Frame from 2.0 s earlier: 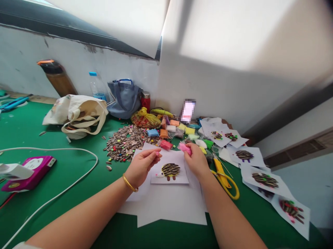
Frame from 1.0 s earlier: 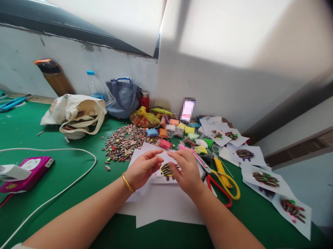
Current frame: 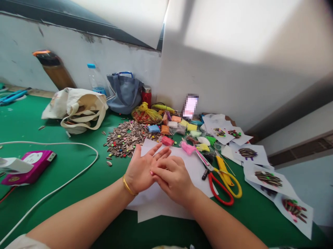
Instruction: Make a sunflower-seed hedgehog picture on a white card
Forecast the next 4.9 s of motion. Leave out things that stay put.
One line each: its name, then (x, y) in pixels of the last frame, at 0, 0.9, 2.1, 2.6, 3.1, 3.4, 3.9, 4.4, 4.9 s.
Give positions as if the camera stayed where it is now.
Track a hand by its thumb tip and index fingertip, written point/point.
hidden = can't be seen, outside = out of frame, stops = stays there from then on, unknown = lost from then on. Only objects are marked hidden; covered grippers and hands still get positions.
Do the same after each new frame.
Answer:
left hand: (140, 142)/(161, 143) (139, 143)/(158, 143) (136, 141)/(156, 142) (141, 143)/(159, 144) (155, 145)/(156, 145) (159, 161)/(161, 162) (161, 163)/(163, 165) stops
right hand: (155, 177)/(151, 172) (148, 193)/(146, 169) (149, 191)/(146, 171) (153, 178)/(149, 174) (175, 155)/(173, 154) (171, 159)/(170, 158) (170, 159)/(168, 159) stops

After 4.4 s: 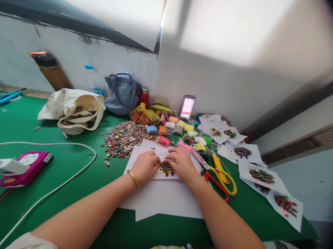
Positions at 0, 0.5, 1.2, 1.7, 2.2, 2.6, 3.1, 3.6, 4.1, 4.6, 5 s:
yellow clay packet: (200, 147) (200, 147) (198, 146) (184, 144) (169, 158) (169, 159) (170, 159) (169, 156) stops
left hand: (159, 163)/(161, 166) (159, 163)/(160, 166) (157, 157)/(158, 159) (160, 154)/(160, 154) (160, 155)/(159, 154) (163, 161)/(163, 153) (162, 159)/(162, 158) (160, 157)/(162, 154) (162, 158)/(166, 155) (161, 158)/(161, 152) (161, 157)/(163, 152)
right hand: (166, 159)/(165, 160) (166, 159)/(165, 160) (202, 148)/(198, 144) (188, 146)/(185, 141) (165, 164)/(164, 152) (168, 160)/(165, 161) (169, 160)/(165, 156) (169, 159)/(165, 150) (168, 159)/(166, 158) (169, 161)/(166, 154) (171, 160)/(167, 149)

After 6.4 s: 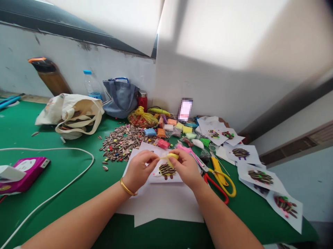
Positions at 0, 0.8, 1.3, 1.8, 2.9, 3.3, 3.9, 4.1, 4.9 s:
yellow clay packet: (172, 156) (198, 148) (196, 150) stops
small yellow clay ball: (159, 159) (160, 160) (161, 162) (163, 165) (146, 169) (145, 169) (144, 168) (146, 166) (145, 169)
left hand: (159, 160)/(159, 161) (161, 158)/(159, 157) (163, 162)/(162, 158) (147, 148)/(164, 152) (134, 144)/(154, 143) (133, 145)/(155, 145) (133, 145)/(154, 144) (135, 144)/(154, 144) (136, 146)/(156, 146)
right hand: (170, 158)/(169, 155) (201, 150)/(199, 146) (163, 169)/(159, 162) (164, 168)/(158, 163) (153, 180)/(146, 165) (146, 188)/(142, 168) (148, 186)/(143, 170) (151, 181)/(147, 166) (151, 181)/(146, 173)

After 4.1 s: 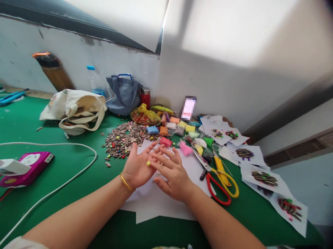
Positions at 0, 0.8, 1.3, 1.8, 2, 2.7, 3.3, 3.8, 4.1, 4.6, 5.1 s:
small yellow clay ball: (148, 163) (147, 167) (146, 169) (144, 171) (147, 170) (177, 155) (177, 164) (169, 165) stops
left hand: (137, 142)/(157, 141) (138, 143)/(159, 144) (138, 144)/(157, 144) (137, 143)/(156, 142) (138, 143)/(156, 143) (150, 145)/(159, 147) (161, 159)/(162, 158) (159, 167)/(161, 168) stops
right hand: (153, 179)/(150, 163) (153, 179)/(148, 171) (147, 187)/(143, 169) (154, 183)/(144, 175) (159, 176)/(147, 161) (177, 155)/(177, 151) (179, 165)/(178, 165) (169, 167)/(169, 166) stops

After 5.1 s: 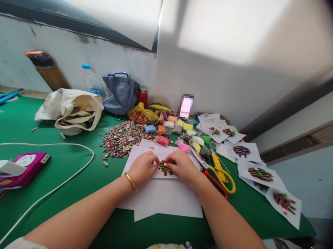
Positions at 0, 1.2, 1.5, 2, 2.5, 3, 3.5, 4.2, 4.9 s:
green clay packet: (206, 139) (206, 137) (209, 133) (166, 156) (169, 158) stops
left hand: (156, 165)/(159, 167) (153, 155)/(156, 149) (153, 154)/(155, 149) (159, 155)/(157, 155) (161, 155)/(160, 159) (161, 158)/(158, 157) (161, 156)/(159, 155) (163, 162)/(163, 158) (160, 161)/(163, 159)
right hand: (167, 165)/(165, 166) (205, 140)/(206, 136) (208, 135)/(209, 131) (164, 162)/(163, 152) (167, 161)/(166, 158) (165, 163)/(167, 151) (169, 160)/(164, 156) (167, 163)/(165, 153) (166, 162)/(163, 158)

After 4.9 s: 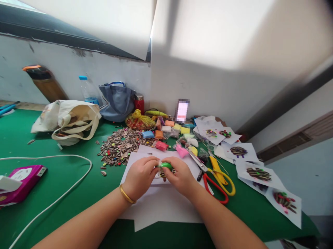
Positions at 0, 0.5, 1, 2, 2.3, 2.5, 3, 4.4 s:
green clay packet: (165, 165) (167, 164) (167, 164) (164, 164) (165, 165) (166, 163) (165, 162) (176, 151)
left hand: (159, 167)/(162, 165) (159, 167)/(160, 164) (158, 166)/(159, 166) (157, 163)/(159, 160) (157, 163)/(157, 162) (155, 159)/(157, 155) (153, 155)/(152, 150) (162, 163)/(162, 156)
right hand: (165, 168)/(161, 164) (167, 164)/(164, 162) (167, 165)/(164, 162) (167, 163)/(163, 157) (167, 163)/(162, 158) (168, 161)/(164, 156) (165, 167)/(163, 155) (162, 167)/(161, 160)

